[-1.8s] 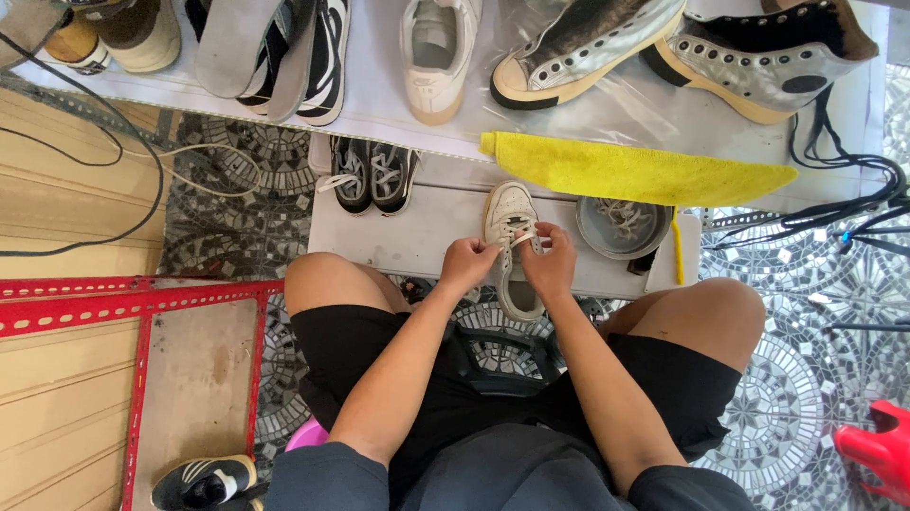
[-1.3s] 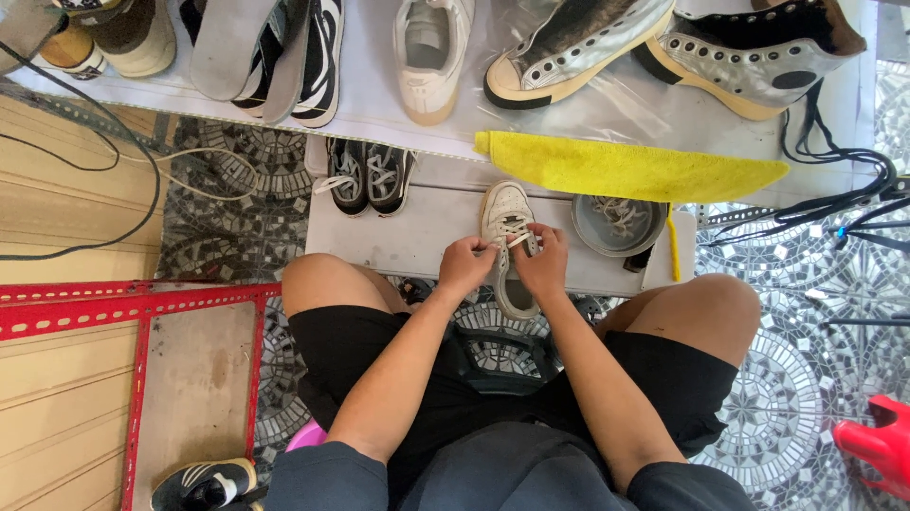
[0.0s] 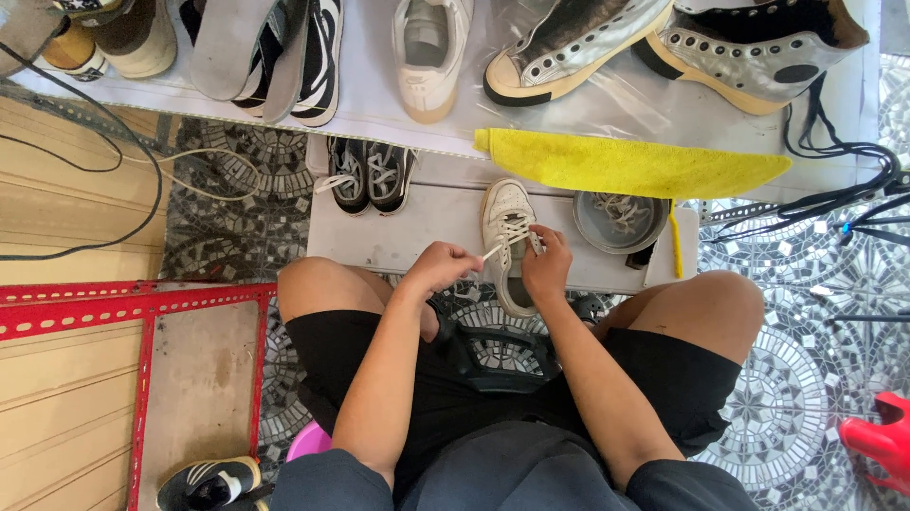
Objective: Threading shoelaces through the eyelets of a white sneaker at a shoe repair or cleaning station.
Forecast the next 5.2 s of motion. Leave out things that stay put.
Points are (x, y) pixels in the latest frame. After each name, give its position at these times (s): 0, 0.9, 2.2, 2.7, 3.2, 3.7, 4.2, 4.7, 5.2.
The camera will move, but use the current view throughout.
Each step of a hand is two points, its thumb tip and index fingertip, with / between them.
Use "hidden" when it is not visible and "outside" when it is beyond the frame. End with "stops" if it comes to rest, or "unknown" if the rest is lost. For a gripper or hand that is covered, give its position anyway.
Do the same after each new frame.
white low-top sneaker: (510, 246) (506, 243) (506, 253) (505, 253) (505, 254) (505, 255) (501, 254) (500, 225) (497, 253)
white shoelace: (505, 240) (506, 238) (503, 243) (500, 244) (496, 248) (478, 257) (488, 282) (738, 360) (600, 322)
left hand: (481, 261)/(478, 270) (503, 256)/(495, 256) (499, 256)/(494, 267) (490, 258)/(489, 268) (468, 254)/(473, 263) (380, 254)/(384, 274) (279, 359)/(313, 392) (690, 402)/(715, 395) (773, 473)/(824, 510)
right hand: (531, 239)/(532, 226) (527, 238)/(527, 231) (523, 241)/(523, 235) (522, 242)/(523, 237) (521, 247)/(526, 244) (523, 249)/(526, 246) (517, 252)/(519, 251) (511, 252)/(514, 253) (510, 250)/(514, 253)

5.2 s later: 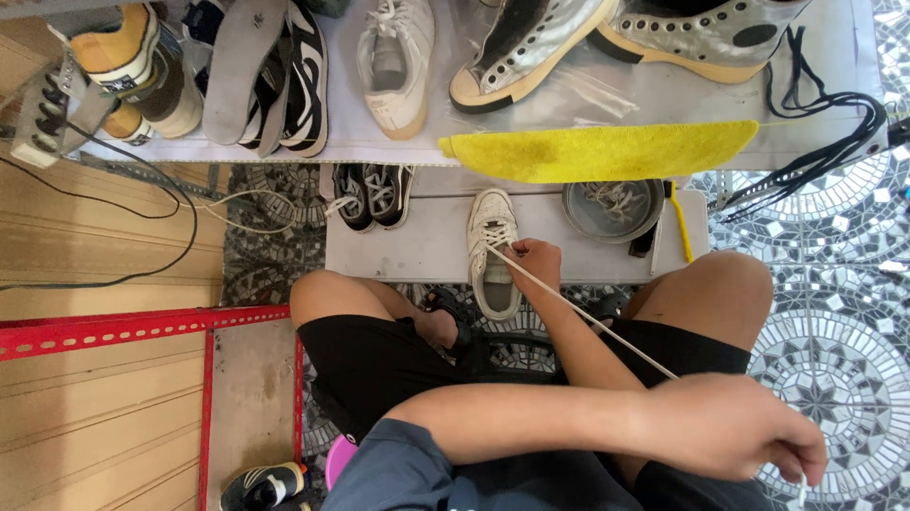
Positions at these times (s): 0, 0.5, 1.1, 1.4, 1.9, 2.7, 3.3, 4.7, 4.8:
white low-top sneaker: (493, 253) (494, 253) (486, 263) (494, 277) (488, 263) (484, 264) (485, 265) (480, 254) (480, 254)
white shoelace: (569, 304) (569, 301) (432, 248) (460, 243) (466, 239) (405, 278) (471, 250) (493, 245) (492, 245)
left hand: (753, 446)/(808, 483) (804, 449)/(823, 468) (405, 201)/(412, 210) (467, 216)/(468, 213) (426, 191)/(429, 186) (278, 323)/(282, 334) (456, 247)/(461, 244) (498, 258)/(498, 263) (496, 257)/(496, 262)

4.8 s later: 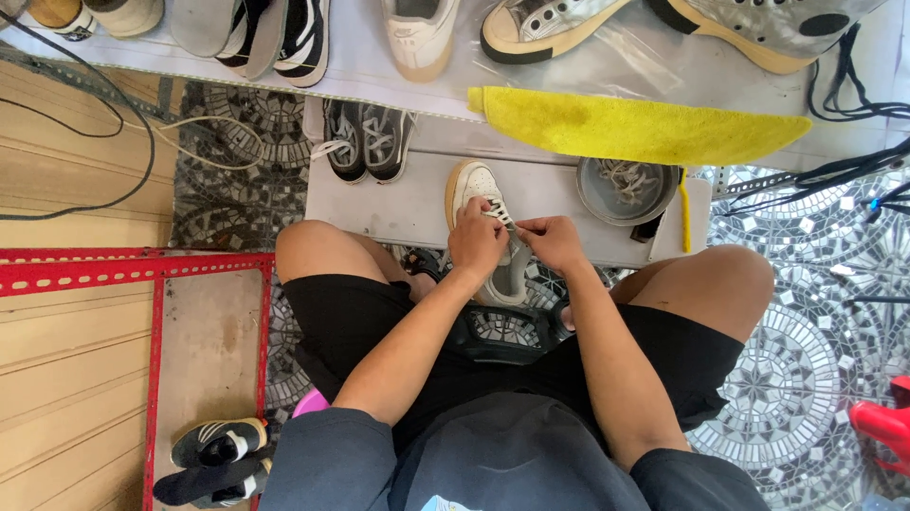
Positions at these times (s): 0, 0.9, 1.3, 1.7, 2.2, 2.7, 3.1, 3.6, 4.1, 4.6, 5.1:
left hand: (502, 230)/(501, 235) (507, 232)/(502, 238) (504, 231)/(501, 237) (507, 231)/(503, 236) (508, 231)/(504, 236) (508, 231)/(505, 237) (506, 232)/(503, 237) (505, 227)/(502, 230) (492, 220)/(482, 224) (481, 224)/(469, 216) (495, 251)/(456, 213)

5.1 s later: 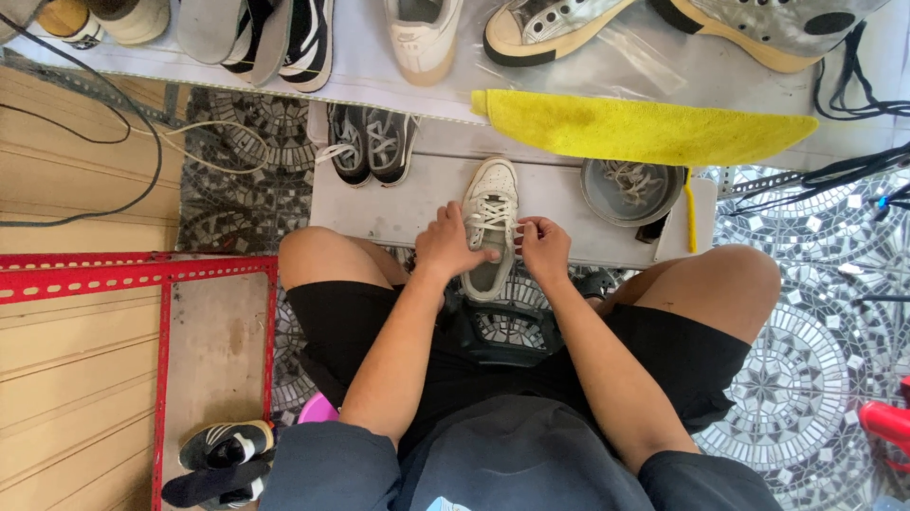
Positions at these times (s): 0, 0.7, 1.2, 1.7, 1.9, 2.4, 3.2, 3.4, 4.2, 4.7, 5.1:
white low-top sneaker: (489, 230) (496, 216) stops
left hand: (498, 254)/(459, 217) (462, 228)/(457, 195) (461, 227)/(466, 206) (465, 226)/(472, 206) (461, 229)/(467, 204) (455, 231)/(456, 192) (457, 234)/(448, 185) (456, 232)/(448, 184) (460, 232)/(448, 185) (459, 231)/(449, 186) (461, 230)/(459, 202)
right hand: (527, 224)/(517, 223) (515, 238)/(515, 244) (525, 259)/(526, 263) (503, 231)/(506, 239) (511, 243)/(516, 253) (529, 281)/(533, 287) (520, 259)/(528, 274) (518, 261)/(526, 276) (514, 264)/(518, 275) (506, 238)/(508, 252) (513, 262)/(518, 278)

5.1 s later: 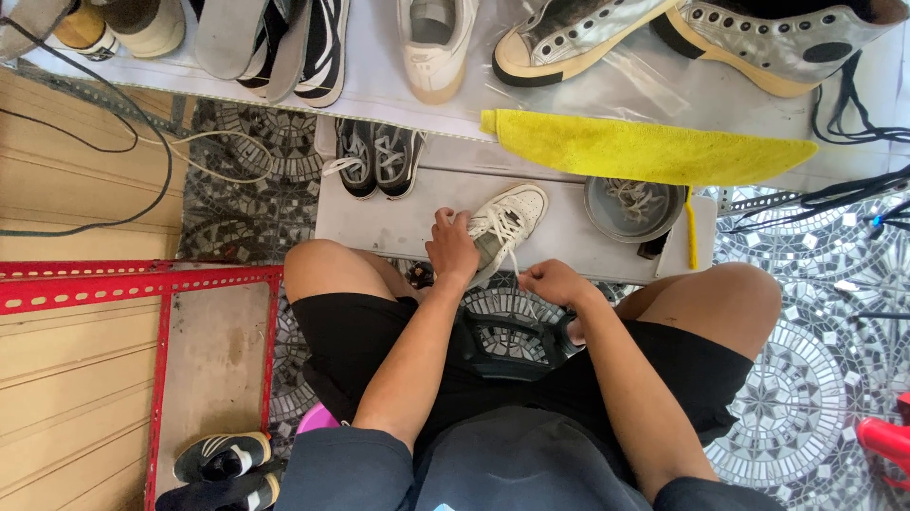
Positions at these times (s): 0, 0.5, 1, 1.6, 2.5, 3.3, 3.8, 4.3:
white low-top sneaker: (502, 227) (503, 228) (503, 228) (503, 228) (511, 235) (524, 242) stops
white shoelace: (506, 238) (504, 231) (507, 237) (506, 237) (513, 226) (522, 229) (533, 237) (537, 239)
left hand: (467, 242)/(465, 214) (467, 244)/(470, 217) (468, 242)/(470, 216) (466, 242)/(470, 216) (487, 229)/(488, 238) (431, 208)/(441, 235) (287, 182)/(314, 202) (293, 157)/(328, 178)
right hand: (518, 276)/(522, 291) (511, 252)/(512, 267) (507, 244)/(508, 273) (524, 264)/(521, 283) (538, 249)/(551, 252) (617, 224)/(602, 245) (807, 216)/(784, 243) (865, 207)/(824, 231)

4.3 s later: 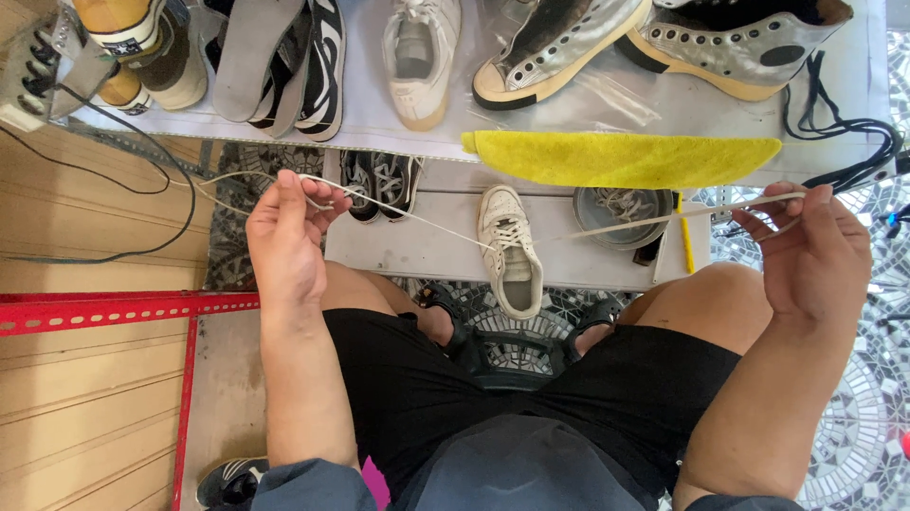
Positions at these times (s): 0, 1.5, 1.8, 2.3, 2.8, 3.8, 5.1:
white shoelace: (508, 240) (510, 234) (510, 234) (510, 237) (536, 242) (520, 237) (517, 230)
left hand: (286, 177)/(318, 195) (334, 225)/(332, 243) (277, 218)/(287, 231) (270, 253)/(256, 264) (480, 247)/(477, 255) (515, 262)/(507, 254) outside
right hand: (819, 191)/(786, 218) (875, 239)/(815, 244) (807, 245)/(806, 224) (790, 249)/(785, 235) (758, 228)/(741, 219) (640, 172)/(639, 172) (527, 241)/(524, 248)

